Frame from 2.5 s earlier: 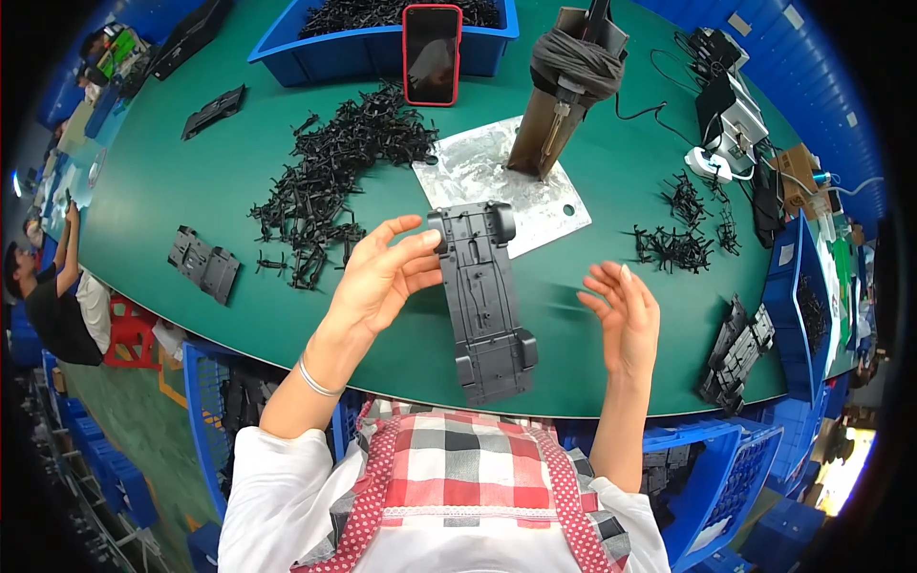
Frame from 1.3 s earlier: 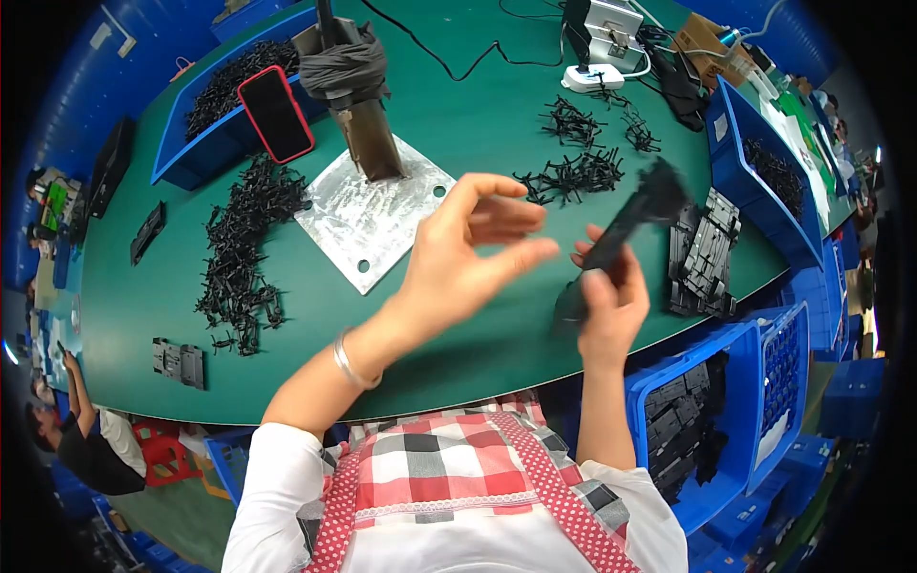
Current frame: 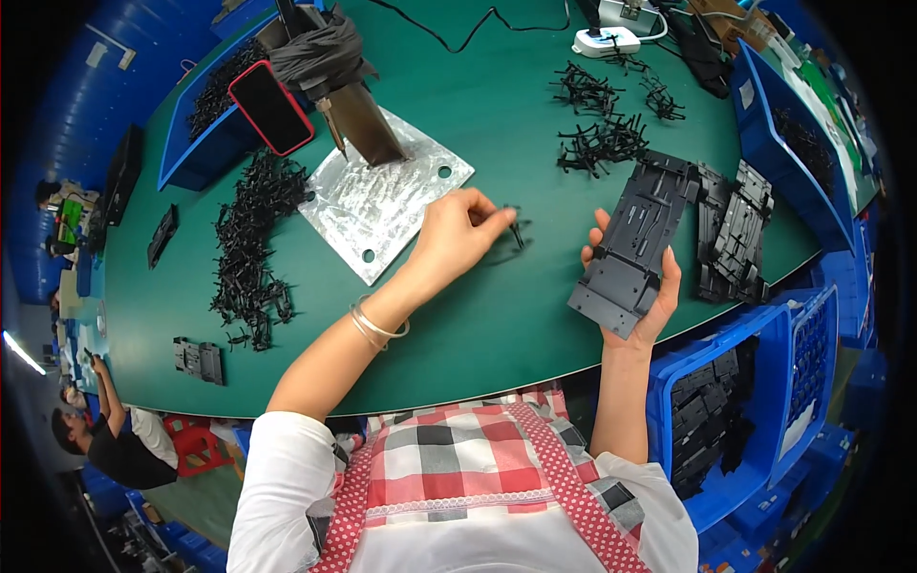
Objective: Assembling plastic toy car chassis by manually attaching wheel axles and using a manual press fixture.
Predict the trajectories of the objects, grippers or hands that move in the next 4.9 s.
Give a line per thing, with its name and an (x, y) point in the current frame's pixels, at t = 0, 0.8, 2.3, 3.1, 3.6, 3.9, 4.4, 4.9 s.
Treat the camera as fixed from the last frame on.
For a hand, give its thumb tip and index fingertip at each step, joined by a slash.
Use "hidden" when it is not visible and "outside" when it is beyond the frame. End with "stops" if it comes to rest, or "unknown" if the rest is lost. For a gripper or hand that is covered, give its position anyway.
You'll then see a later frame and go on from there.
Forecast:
black plastic toy car chassis: (638, 241) (551, 220) (503, 213) (509, 217) (508, 217) (503, 216) stops
small black axle piece: (516, 235) (508, 311) (470, 303) (469, 299) (469, 292) (470, 290) (464, 293) (455, 302)
left hand: (509, 221)/(491, 215) (502, 294)/(494, 295) (479, 317)/(473, 307) (481, 317)/(478, 305) (476, 311)/(474, 303) (480, 307)/(475, 296) (476, 303)/(463, 292) (439, 289)/(437, 279)
right hand: (672, 249)/(629, 210) (588, 257)/(516, 200) (569, 282)/(462, 213) (558, 284)/(463, 224) (547, 269)/(465, 216) unknown

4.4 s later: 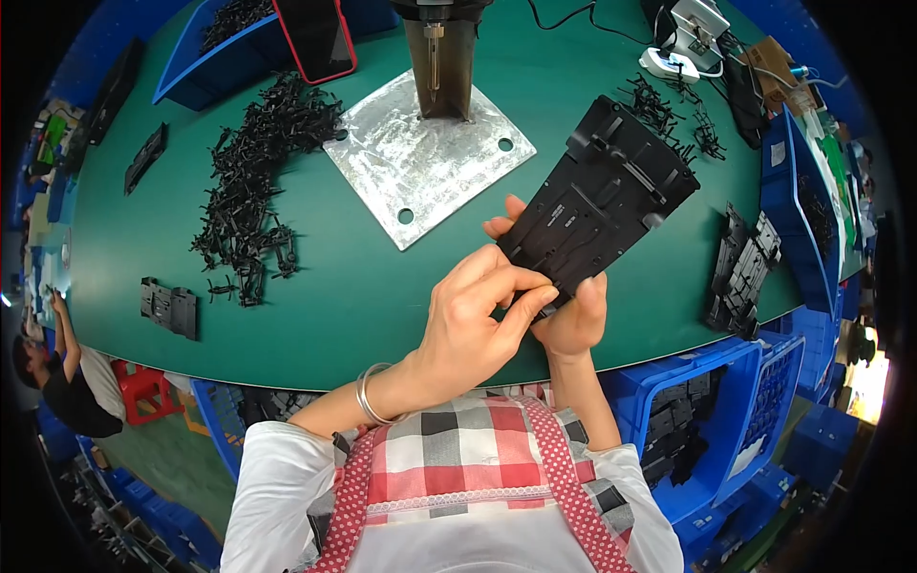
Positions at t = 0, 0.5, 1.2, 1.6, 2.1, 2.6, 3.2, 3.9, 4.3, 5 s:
black plastic toy car chassis: (590, 211) (586, 212) (578, 211) (575, 210) (566, 210) (545, 208) (541, 207) (539, 203) (540, 197) (574, 203)
small black axle piece: (530, 282) (519, 289) (512, 290) (510, 289) (509, 294) (506, 269) (508, 263) (500, 266) (497, 260) hidden
left hand: (540, 294)/(531, 281) (503, 272)/(501, 260) (504, 273)/(504, 282) (497, 267)/(493, 278) (495, 265)/(496, 268) (471, 284)/(471, 247) (485, 296)/(490, 274) (492, 309)/(491, 294) (493, 300)/(493, 280) (546, 301)/(530, 238)
right hand: (605, 278)/(537, 203) (532, 270)/(533, 214) (529, 269)/(520, 223) (525, 266)/(515, 224) (524, 262)/(517, 217) (525, 228)/(515, 193) (521, 222)/(514, 192) (512, 225)/(509, 192) (515, 221)/(511, 188) (636, 240)/(562, 189)

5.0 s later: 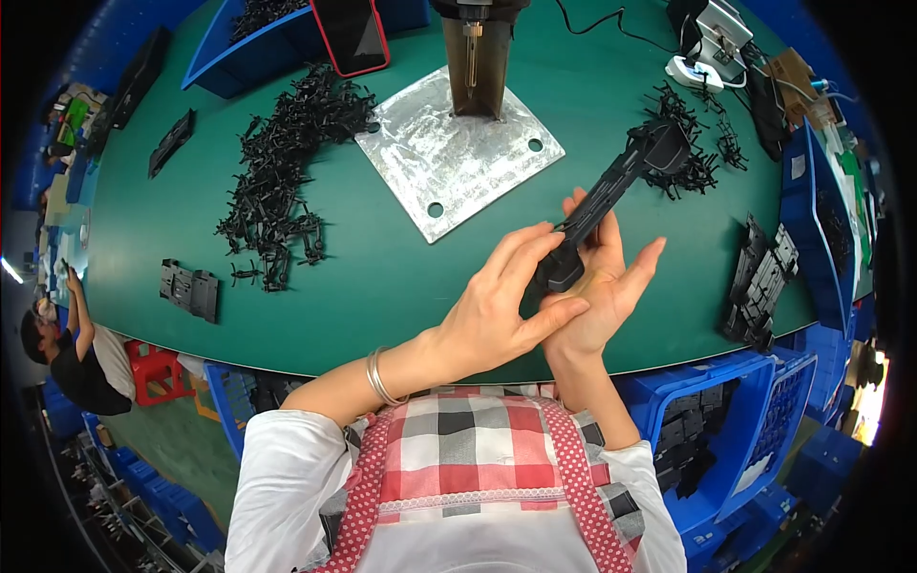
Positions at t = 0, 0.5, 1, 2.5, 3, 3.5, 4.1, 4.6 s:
black plastic toy car chassis: (602, 203) (575, 161) (547, 160) (521, 104) stops
left hand: (571, 299)/(559, 236) (500, 191)/(537, 194) (472, 162)/(512, 183) (445, 112)/(488, 119) (435, 104)/(487, 129) (438, 108)/(483, 123) stops
right hand: (660, 243)/(590, 190) (571, 236)/(570, 205) (539, 215)/(543, 195) (514, 144)/(523, 142) (503, 138)/(516, 134) (491, 142)/(513, 128) (503, 131)/(516, 138) (492, 145)/(520, 130)

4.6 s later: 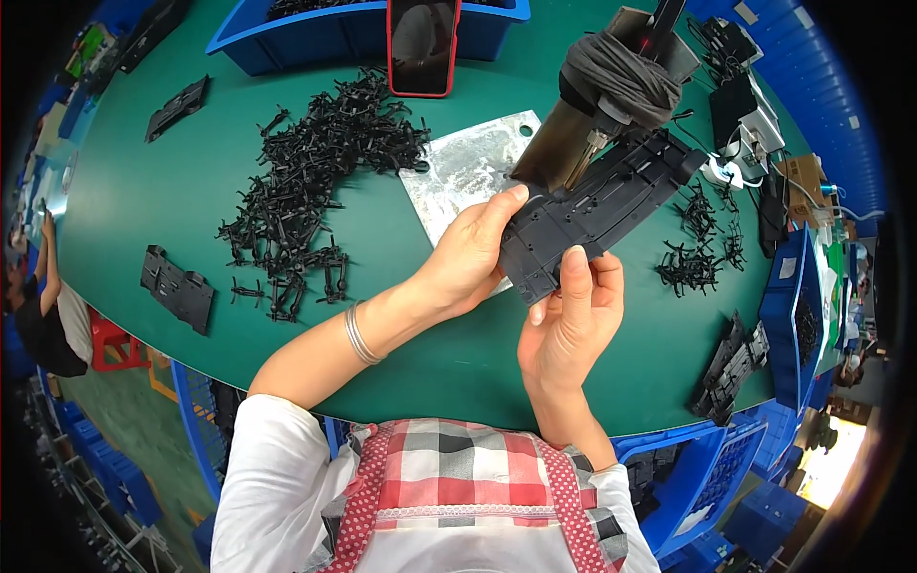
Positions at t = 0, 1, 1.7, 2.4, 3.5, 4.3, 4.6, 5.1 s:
black plastic toy car chassis: (599, 208) (598, 209) (593, 213) (580, 200) (585, 195) (565, 287) (477, 264) (504, 208)
left hand: (517, 186)/(549, 208) (512, 178)/(545, 205) (507, 183)/(542, 211) (498, 173)/(532, 207) (506, 180)/(533, 209) (512, 282)/(542, 305) (444, 320)/(474, 311) (497, 271)/(512, 268)
right hand: (571, 256)/(591, 238) (555, 247)/(581, 233) (547, 253)/(570, 226) (540, 227)/(551, 212) (510, 220)/(557, 207) (593, 326)/(568, 300) (541, 298)/(501, 295) (575, 232)/(554, 234)

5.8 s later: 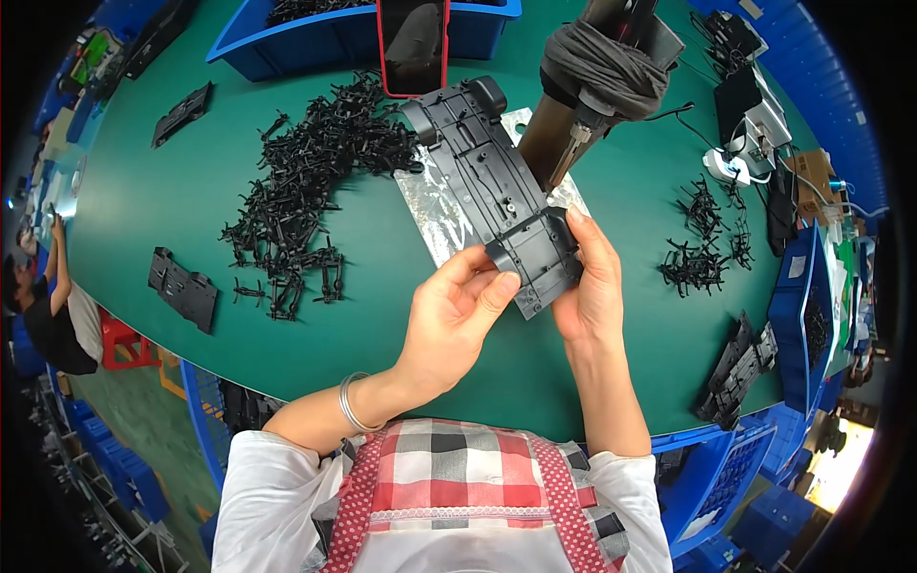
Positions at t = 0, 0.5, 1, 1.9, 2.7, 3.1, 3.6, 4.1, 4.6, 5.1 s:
black plastic toy car chassis: (494, 193) (490, 187) (491, 183) (508, 169) (502, 173) (507, 169) (499, 173) (500, 172) (469, 243) (432, 362)
left hand: (511, 277)/(515, 249) (512, 270)/(519, 246) (517, 269)/(523, 243) (554, 286)/(537, 246) (557, 278)/(534, 246) (560, 274)/(535, 241) (541, 274)/(526, 240) (549, 273)/(528, 243) (437, 349)/(423, 308) (430, 339)/(447, 311)
right hand: (575, 207)/(563, 211) (576, 196)/(564, 205) (580, 191)/(580, 208) (582, 193)/(544, 201) (574, 195)/(541, 200) (578, 191)/(545, 200) (583, 195)/(570, 215) (579, 193)/(573, 213) (553, 266)/(560, 277) (509, 346)/(527, 336)

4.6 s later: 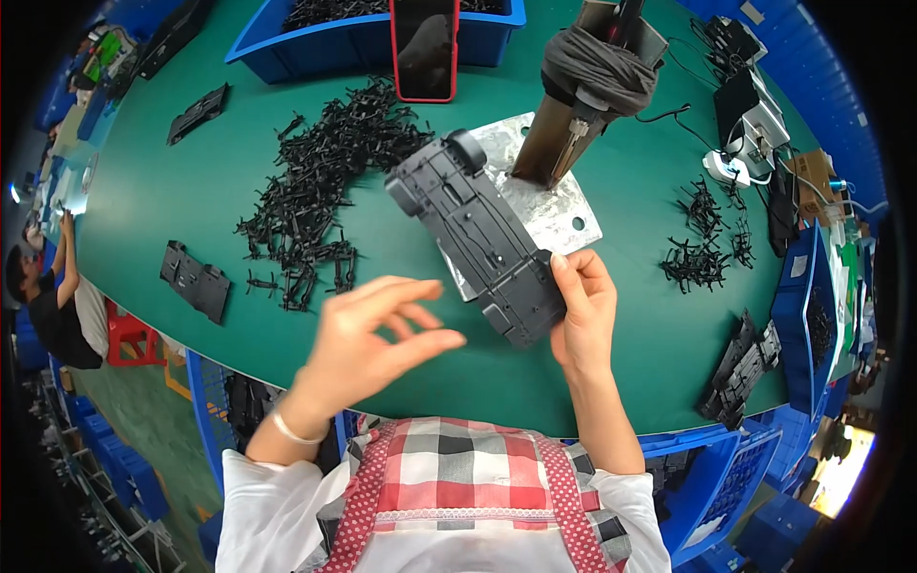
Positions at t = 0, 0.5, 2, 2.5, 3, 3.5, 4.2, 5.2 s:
black plastic toy car chassis: (479, 236) (442, 348) (500, 316) (501, 295) (501, 285) (513, 285) (532, 286) (538, 296)
left hand: (447, 334)/(435, 295) (441, 323)/(457, 296) (489, 238)/(509, 235) (485, 202)/(502, 207) (483, 185)/(503, 193) (496, 191)/(510, 191) (551, 189)/(536, 181) (531, 204)/(546, 212)
right hand: (558, 259)/(565, 270) (516, 334)/(534, 325) (560, 257)/(542, 241) (563, 221)/(547, 213) (565, 209)/(547, 202) (572, 207)/(548, 196) (580, 213)/(546, 196) (605, 234)/(583, 220)

